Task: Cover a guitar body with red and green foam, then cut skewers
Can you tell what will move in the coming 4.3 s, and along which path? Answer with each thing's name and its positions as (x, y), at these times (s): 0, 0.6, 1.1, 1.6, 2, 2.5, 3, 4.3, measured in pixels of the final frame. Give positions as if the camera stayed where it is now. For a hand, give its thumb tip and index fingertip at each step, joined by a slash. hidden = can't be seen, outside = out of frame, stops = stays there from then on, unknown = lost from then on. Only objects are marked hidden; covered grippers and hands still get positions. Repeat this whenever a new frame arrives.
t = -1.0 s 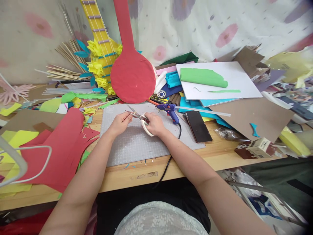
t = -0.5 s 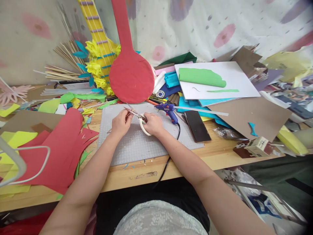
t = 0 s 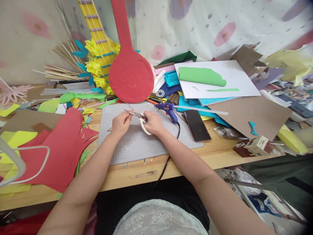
thin brown skewer: (111, 129) (122, 119) (131, 112) (128, 111) (126, 113) stops
left hand: (131, 114)/(133, 118) (133, 112)/(134, 115) (134, 112)/(135, 117) (130, 113)/(132, 116) (132, 112)/(132, 117) (131, 113)/(133, 116) (130, 111)/(132, 116) (124, 111)/(122, 114)

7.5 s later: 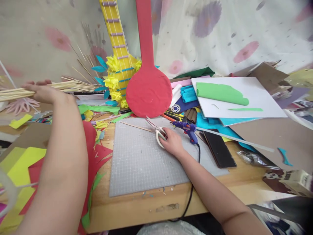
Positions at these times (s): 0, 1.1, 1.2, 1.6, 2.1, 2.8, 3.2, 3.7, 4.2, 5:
white-handled scissors: (157, 131) (194, 177) stops
bundle of wooden skewers: (37, 89) (156, 135) (160, 131) (161, 130) (159, 133) (166, 135) (154, 134) (152, 131) (148, 134) (151, 137)
left hand: (12, 85)/(32, 78) (163, 151)/(158, 150) (165, 145)/(158, 146) (164, 150)/(162, 142) (157, 151)/(155, 149) (162, 150)/(159, 152) (148, 148)/(144, 148) (149, 149)/(150, 147) (139, 151)/(141, 149) (144, 149)/(145, 148)
right hand: (160, 136)/(160, 132) (159, 140)/(156, 130) (159, 137)/(158, 128) (152, 122)/(159, 130) (150, 138)/(155, 146) (162, 123)/(159, 134) (161, 125)/(155, 126) (158, 127)/(162, 127) (158, 129)/(160, 127) (163, 125)/(158, 124)

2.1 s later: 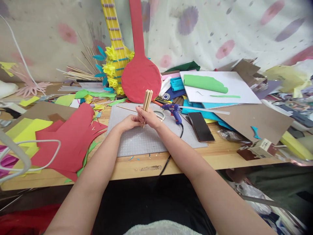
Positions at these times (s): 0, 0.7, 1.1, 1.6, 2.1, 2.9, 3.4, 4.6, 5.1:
bundle of wooden skewers: (146, 108) (152, 111) (142, 111) (142, 109) (137, 112) (140, 113) (140, 115) (142, 105) (146, 110)
left hand: (145, 125)/(144, 125) (148, 123)/(146, 125) (137, 123)/(134, 123) (137, 123)/(139, 123) (129, 124)/(132, 125) (134, 122)/(135, 124) (134, 125)/(134, 127) (146, 125)/(143, 124) (144, 114)/(147, 108)
right hand: (136, 106)/(142, 117) (149, 101)/(146, 111) (148, 103)/(144, 105) (146, 106)/(151, 108) (146, 108)/(148, 108) (149, 102)/(146, 103) (144, 109)/(143, 105) (133, 104)/(135, 112) (143, 96)/(139, 108)

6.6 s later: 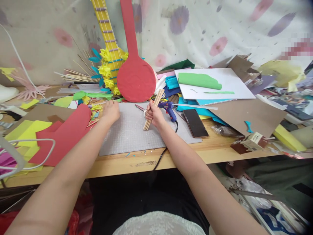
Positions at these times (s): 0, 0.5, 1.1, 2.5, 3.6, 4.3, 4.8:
bundle of wooden skewers: (153, 110) (150, 113) (138, 117) (120, 110) (112, 113) (113, 107) (113, 107)
left hand: (120, 110)/(120, 106) (150, 115)/(146, 123) (134, 125)/(128, 126) (113, 114)/(110, 113) (123, 110)/(123, 110) (118, 99)/(117, 96) (123, 100)/(121, 97)
right hand: (151, 98)/(150, 109) (147, 101)/(140, 107) (146, 108)/(146, 106) (146, 114)/(145, 110) (146, 113)/(146, 109) (150, 98)/(152, 98) (150, 98)/(152, 95)

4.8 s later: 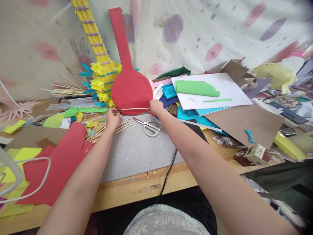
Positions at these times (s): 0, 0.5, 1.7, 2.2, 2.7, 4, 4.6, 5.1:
white-handled scissors: (148, 126) (148, 126) (148, 126) (148, 126) (148, 126) (148, 126) (146, 128) (141, 130)
pale wooden skewer: (132, 109) (131, 109) (125, 112) (125, 112) (126, 112) (124, 115) (122, 131) (121, 132)
red foam-covered guitar body: (132, 90) (131, 90) (124, 92) stops
left hand: (120, 113)/(117, 111) (118, 111)/(114, 106) (103, 117)/(103, 110) (110, 117)/(105, 107) (128, 113)/(128, 111) (135, 112)/(135, 112) (129, 125)/(127, 127) (128, 123)/(126, 125)
right hand: (148, 109)/(150, 106) (148, 107)/(148, 107) (143, 110)/(142, 110) (143, 109)/(142, 110) (143, 109)/(141, 110) (141, 110)/(139, 110) (150, 128)/(151, 127) (134, 134)/(142, 130)

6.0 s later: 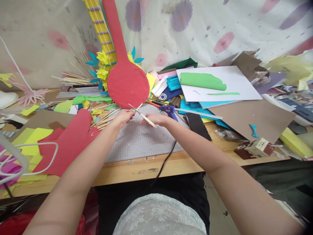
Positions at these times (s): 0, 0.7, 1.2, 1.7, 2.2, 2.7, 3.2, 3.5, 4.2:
white-handled scissors: (142, 116) (144, 116) (145, 118) (147, 115) (147, 117) (147, 116) (148, 114) (148, 114) (149, 129)
left hand: (138, 112)/(135, 114) (137, 111)/(137, 114) (140, 114)/(140, 118) (140, 111)/(140, 117) (142, 114)/(141, 120) (141, 112)/(142, 116) (143, 112)/(144, 115) (144, 111)/(144, 114) (133, 112)/(132, 116)
right hand: (139, 124)/(142, 124) (143, 121)/(147, 123) (145, 122)/(149, 124) (146, 121)/(149, 124) (147, 123)/(151, 126) (147, 122)/(150, 124) (149, 121)/(151, 122) (147, 120)/(152, 122) (144, 118)/(145, 112)

